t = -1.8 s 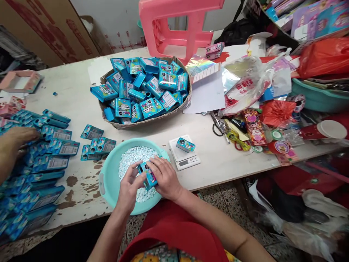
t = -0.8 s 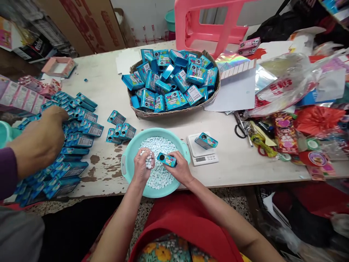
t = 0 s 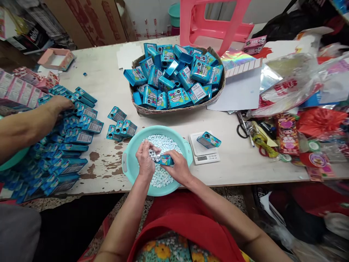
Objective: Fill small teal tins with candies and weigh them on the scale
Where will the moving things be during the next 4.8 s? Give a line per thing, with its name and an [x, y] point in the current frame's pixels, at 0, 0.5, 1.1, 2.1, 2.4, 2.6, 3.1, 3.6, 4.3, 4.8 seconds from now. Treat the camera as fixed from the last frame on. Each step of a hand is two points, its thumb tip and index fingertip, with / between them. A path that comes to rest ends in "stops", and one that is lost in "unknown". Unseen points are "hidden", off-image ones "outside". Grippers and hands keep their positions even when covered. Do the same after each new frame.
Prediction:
small teal candy tin: [165, 160] [165, 160] [169, 162] [168, 162] [167, 161] [168, 158] [169, 157] [169, 158] [212, 173] [233, 165]
left hand: [147, 141]/[153, 146] [150, 143]/[154, 145] [147, 151]/[148, 152] [152, 148]/[152, 150] [152, 143]/[151, 144] [153, 142]/[154, 144] [154, 138]/[158, 145] [142, 137]/[147, 143] [173, 144]/[171, 148] [216, 135]/[210, 133]
right hand: [161, 165]/[162, 156] [162, 165]/[163, 156] [167, 168]/[169, 158] [168, 165]/[167, 158] [166, 163]/[167, 156] [167, 163]/[167, 155] [167, 163]/[168, 154] [168, 164]/[171, 154] [213, 179]/[217, 169] [236, 167]/[240, 161]

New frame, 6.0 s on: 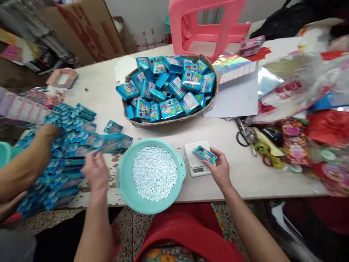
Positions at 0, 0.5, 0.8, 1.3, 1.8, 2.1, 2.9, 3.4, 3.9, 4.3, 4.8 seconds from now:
small teal candy tin: [106, 143] [105, 154] [105, 159] stops
small teal candy tin: [204, 154] [204, 153] [204, 153] [172, 163] [167, 167] [179, 160] [206, 153] [206, 153] [206, 153] [206, 153] [205, 156]
right hand: [206, 159]/[213, 150] [227, 162]/[229, 159] [219, 162]/[223, 155] [172, 170]/[174, 159] [164, 173]/[166, 163] [180, 166]/[184, 156] [236, 163]/[239, 156] [233, 169]/[235, 166] [231, 168]/[231, 165] [232, 164]/[231, 161] [232, 156]/[232, 154]

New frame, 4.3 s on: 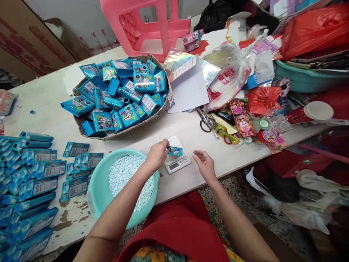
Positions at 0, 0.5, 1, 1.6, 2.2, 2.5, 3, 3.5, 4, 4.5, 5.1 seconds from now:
small teal candy tin: [175, 151] [174, 154] [36, 232] [63, 204] stops
small teal candy tin: [129, 115] [129, 115] [129, 115] [122, 115] [189, 176] [189, 179] [183, 187] [136, 200] [125, 202] [125, 199] [129, 196]
left hand: [167, 150]/[169, 147] [167, 158]/[168, 157] [38, 235]/[41, 241] [85, 201]/[91, 194] [148, 189]/[144, 184] [135, 188]/[135, 188] [119, 190]/[126, 186] [87, 207]/[101, 205] [82, 205]/[93, 203] [86, 204]/[96, 197] [86, 197]/[97, 194]
right hand: [194, 155]/[195, 152] [191, 149]/[194, 145] [127, 122]/[134, 111] [117, 128]/[125, 115] [191, 180]/[180, 162] [205, 170]/[175, 166] [190, 170]/[173, 181] [135, 209]/[133, 199] [122, 211]/[120, 201] [122, 209]/[119, 199] [126, 205]/[124, 195]

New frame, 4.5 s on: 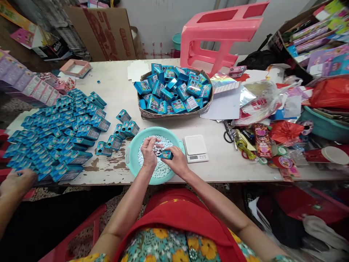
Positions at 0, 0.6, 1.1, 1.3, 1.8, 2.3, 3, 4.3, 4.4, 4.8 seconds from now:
small teal candy tin: [166, 154] [169, 154] [175, 145] [170, 145] [164, 155] [164, 154] [168, 153] [204, 134] [202, 135] [201, 140]
small teal candy tin: [162, 107] [162, 107] [162, 107] [162, 107] [162, 107] [162, 107] [162, 107] [171, 111] [172, 111] [185, 150]
left hand: [155, 139]/[156, 141] [156, 136]/[159, 138] [177, 159]/[177, 155] [170, 166]/[170, 162] [152, 142]/[153, 144] [153, 136]/[153, 141] [157, 136]/[158, 144] unknown
right hand: [162, 160]/[164, 152] [166, 158]/[167, 150] [174, 149]/[178, 141] [168, 148]/[172, 142] [164, 159]/[163, 153] [163, 158]/[164, 151] [169, 156]/[167, 150] [205, 138]/[214, 130] [201, 139]/[207, 131] [188, 150]/[187, 143]

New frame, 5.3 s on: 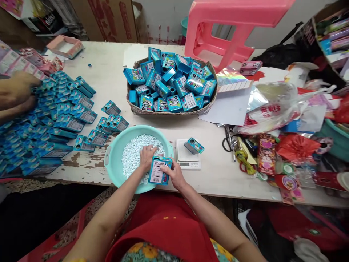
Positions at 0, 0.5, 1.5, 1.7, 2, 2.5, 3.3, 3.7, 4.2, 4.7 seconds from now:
small teal candy tin: [160, 170] [158, 157] [147, 158] [146, 157] [145, 155] [146, 155] [151, 155] [150, 158] [145, 161] [146, 160]
left hand: [159, 153]/[158, 150] [144, 157]/[143, 160] [130, 140]/[131, 144] [129, 139]/[131, 146] [129, 138]/[131, 144] [129, 139]/[132, 143] [153, 165]/[148, 161] [136, 154]/[134, 155] [124, 144]/[125, 148] [127, 141]/[129, 147]
right hand: [162, 167]/[163, 163] [155, 158]/[159, 151] [144, 163]/[144, 155] [144, 162]/[144, 154] [143, 160]/[143, 152] [144, 160]/[144, 152] [149, 159]/[151, 151] [149, 163]/[151, 155] [142, 165]/[143, 157] [145, 164]/[144, 156]

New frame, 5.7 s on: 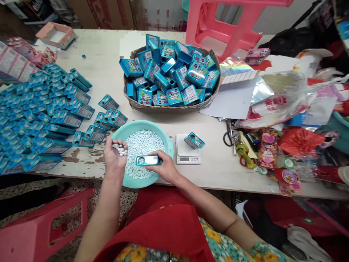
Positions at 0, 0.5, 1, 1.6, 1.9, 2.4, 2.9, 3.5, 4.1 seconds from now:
small teal candy tin: [148, 160] [210, 166] [227, 170] [226, 168] [227, 168] [227, 168] [228, 172] [227, 165] [227, 165]
left hand: [115, 136]/[120, 143] [167, 143]/[166, 143] [192, 135]/[194, 135] [193, 135]/[198, 135] [190, 132]/[191, 131] [164, 142]/[164, 142] [192, 134]/[190, 134] [162, 142]/[160, 140] [166, 140]/[166, 142]
right hand: [145, 168]/[149, 157] [206, 170]/[211, 162] [225, 172]/[229, 166] [225, 168]/[228, 164] [225, 168]/[230, 164] [225, 168]/[230, 164] [227, 171]/[230, 166] [222, 167]/[234, 163] [194, 144]/[198, 139]

